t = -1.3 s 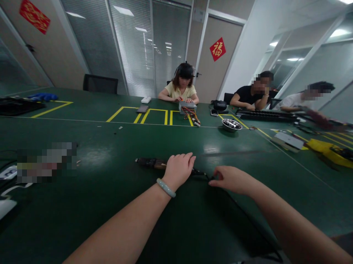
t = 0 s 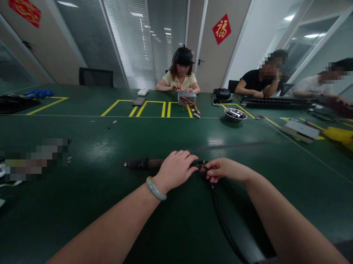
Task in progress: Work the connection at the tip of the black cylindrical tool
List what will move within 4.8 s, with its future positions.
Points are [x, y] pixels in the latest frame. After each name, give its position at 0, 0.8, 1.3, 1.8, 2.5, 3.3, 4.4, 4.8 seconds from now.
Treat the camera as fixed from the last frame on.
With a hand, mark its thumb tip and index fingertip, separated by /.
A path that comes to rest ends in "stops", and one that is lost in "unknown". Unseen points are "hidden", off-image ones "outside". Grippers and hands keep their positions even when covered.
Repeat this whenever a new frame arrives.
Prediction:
left hand: [197, 168]/[197, 159] [199, 169]/[199, 166] stops
right hand: [207, 174]/[203, 172] [208, 167]/[210, 168] [207, 170]/[207, 171] [205, 170]/[206, 171] [204, 166]/[204, 167] [204, 166]/[203, 168] [205, 164]/[203, 165] [206, 165]/[206, 165]

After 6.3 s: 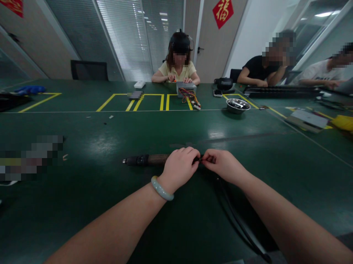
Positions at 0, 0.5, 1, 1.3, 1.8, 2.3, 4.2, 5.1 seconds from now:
black cylindrical electric screwdriver with cable: [162, 160] [162, 159] [162, 160] [161, 160] [161, 159] [161, 160] [299, 159] [299, 159]
left hand: [198, 162]/[199, 159] [198, 162]/[199, 159] [199, 162]/[199, 159] [198, 162]/[198, 159] [199, 162]/[199, 158] [198, 162]/[199, 157] [199, 168]/[196, 150] [195, 170]/[198, 152]

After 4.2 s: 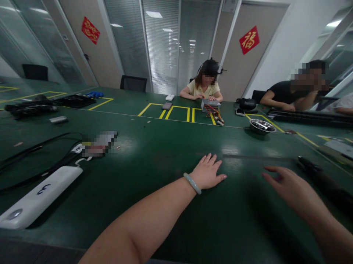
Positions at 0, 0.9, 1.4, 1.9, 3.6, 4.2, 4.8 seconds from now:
black cylindrical electric screwdriver with cable: [330, 188] [330, 188] [330, 188] [330, 188] hidden [196, 163] [193, 159]
left hand: [228, 177]/[223, 161] [221, 180]/[224, 163] [222, 179]/[224, 163] [221, 180]/[224, 163] [230, 174]/[225, 157] [230, 163]/[234, 156] [226, 163]/[222, 158]

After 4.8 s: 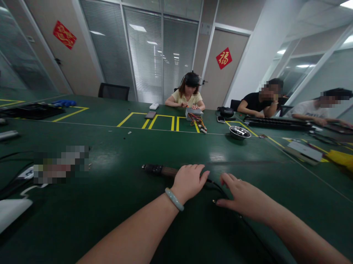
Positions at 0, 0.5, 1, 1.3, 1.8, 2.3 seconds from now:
left hand: [208, 173]/[205, 168] [208, 181]/[206, 179] [207, 186]/[205, 179] [207, 184]/[205, 178] stops
right hand: [220, 202]/[222, 189] [221, 205]/[224, 207] [206, 187]/[210, 191] [211, 186]/[210, 184] [212, 179]/[213, 179] [210, 185]/[210, 184]

